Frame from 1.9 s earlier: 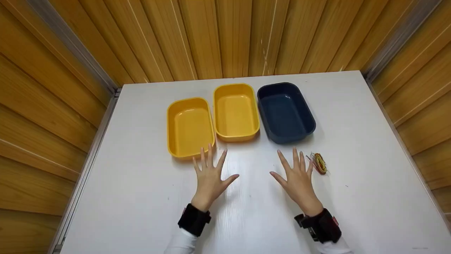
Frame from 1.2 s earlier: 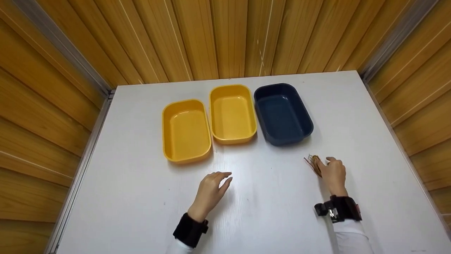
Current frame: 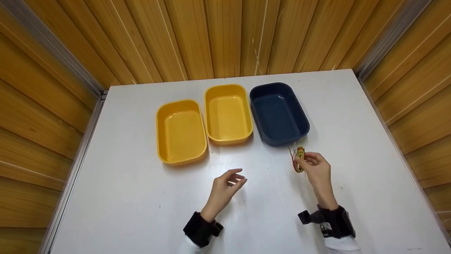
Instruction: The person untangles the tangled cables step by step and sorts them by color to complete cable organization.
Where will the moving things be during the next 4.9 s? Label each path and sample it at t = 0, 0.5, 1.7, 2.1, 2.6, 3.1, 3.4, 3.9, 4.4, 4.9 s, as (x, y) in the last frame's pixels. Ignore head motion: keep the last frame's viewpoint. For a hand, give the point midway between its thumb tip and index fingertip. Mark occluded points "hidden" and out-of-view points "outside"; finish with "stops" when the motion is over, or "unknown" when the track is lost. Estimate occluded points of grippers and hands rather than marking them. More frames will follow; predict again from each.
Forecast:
tangled bundle of colored cables: (300, 159) (266, 165) (245, 160) (248, 162) (246, 165) (243, 170) (238, 170) (230, 170) (223, 170) (214, 168)
thin yellow cable: hidden hidden hidden hidden (258, 163) (264, 160) (269, 156) (271, 152) stops
left hand: (249, 177) (265, 165) (250, 157) (254, 158) (255, 164) (254, 171) (249, 171) (239, 172) (230, 173) (221, 172)
right hand: (302, 158) (271, 166) (265, 173) (265, 169) (268, 165) (280, 161) (292, 154) (304, 148) (313, 143) (320, 141)

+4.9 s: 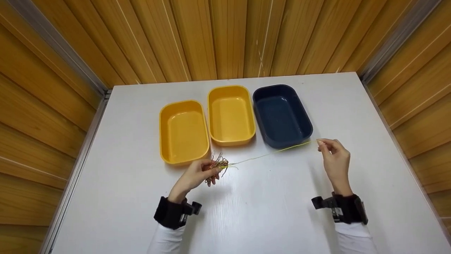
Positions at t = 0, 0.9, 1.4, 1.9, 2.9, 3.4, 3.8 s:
tangled bundle of colored cables: (217, 169) (190, 163) (192, 167) (194, 167) stops
thin yellow cable: (272, 152) (303, 127) (310, 120) (324, 104) (294, 104) (287, 96) (291, 90)
left hand: (224, 174) (199, 165) (200, 169) (202, 170) stops
right hand: (323, 143) (349, 140) (360, 137) (368, 128) (334, 123) (317, 127) (310, 131)

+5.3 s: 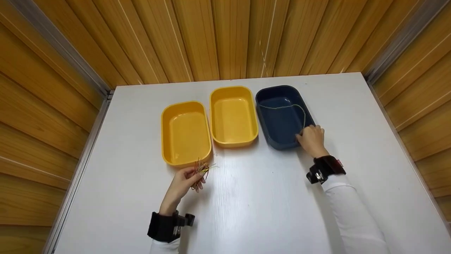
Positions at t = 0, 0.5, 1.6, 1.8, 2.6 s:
tangled bundle of colored cables: (200, 174) (209, 168) (231, 164) (233, 163) (240, 162)
left hand: (208, 176) (217, 170) (239, 165) (242, 164) (250, 163)
right hand: (302, 138) (308, 133) (278, 150) (271, 153) (259, 158)

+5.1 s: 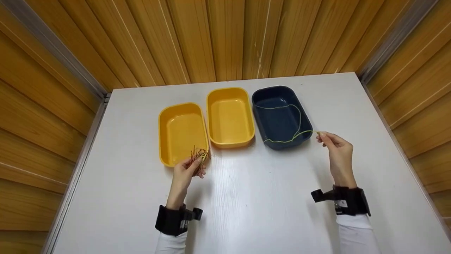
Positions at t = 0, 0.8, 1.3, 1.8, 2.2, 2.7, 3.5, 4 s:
tangled bundle of colored cables: (199, 159) (204, 164) (204, 165) (204, 166) (205, 167) (206, 167) (214, 167) (219, 165)
thin yellow cable: (285, 142) (295, 120) (298, 116) (291, 120) (284, 128) (281, 124) (279, 131) (279, 131)
left hand: (206, 163) (211, 166) (211, 168) (212, 168) (212, 169) (213, 169) (220, 170) (225, 168)
right hand: (325, 136) (341, 125) (339, 123) (324, 126) (314, 132) (309, 135) (305, 133) (306, 132)

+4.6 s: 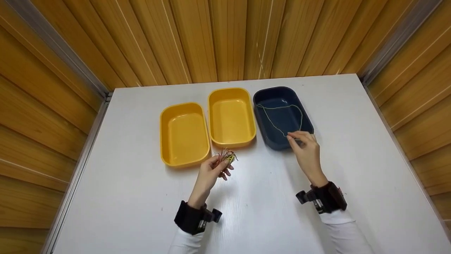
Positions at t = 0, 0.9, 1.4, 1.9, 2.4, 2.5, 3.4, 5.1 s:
tangled bundle of colored cables: (226, 160) (236, 162) (240, 162) (241, 163) (242, 163) (242, 163) (244, 163) (186, 153)
left hand: (233, 164) (244, 164) (248, 165) (249, 167) (249, 169) (248, 169) (248, 167) (189, 155)
right hand: (292, 139) (270, 150) (262, 155) (257, 158) (260, 158) (261, 157) (266, 155) (307, 153)

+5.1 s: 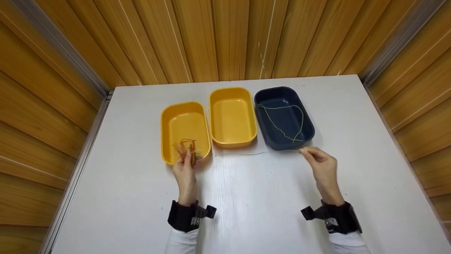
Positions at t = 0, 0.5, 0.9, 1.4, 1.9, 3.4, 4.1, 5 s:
tangled bundle of colored cables: (187, 152) (185, 153) (189, 153) (196, 154) (199, 155) (212, 156) (216, 156) (224, 154)
thin gray cable: (254, 154) (285, 151) (284, 141) (270, 123) (251, 129) (237, 117) (233, 124) (234, 123)
left hand: (190, 154) (190, 156) (194, 157) (199, 157) (202, 157) (216, 159) (220, 158) (229, 158)
right hand: (308, 153) (323, 143) (322, 133) (307, 118) (280, 125) (246, 138) (249, 141) (245, 162)

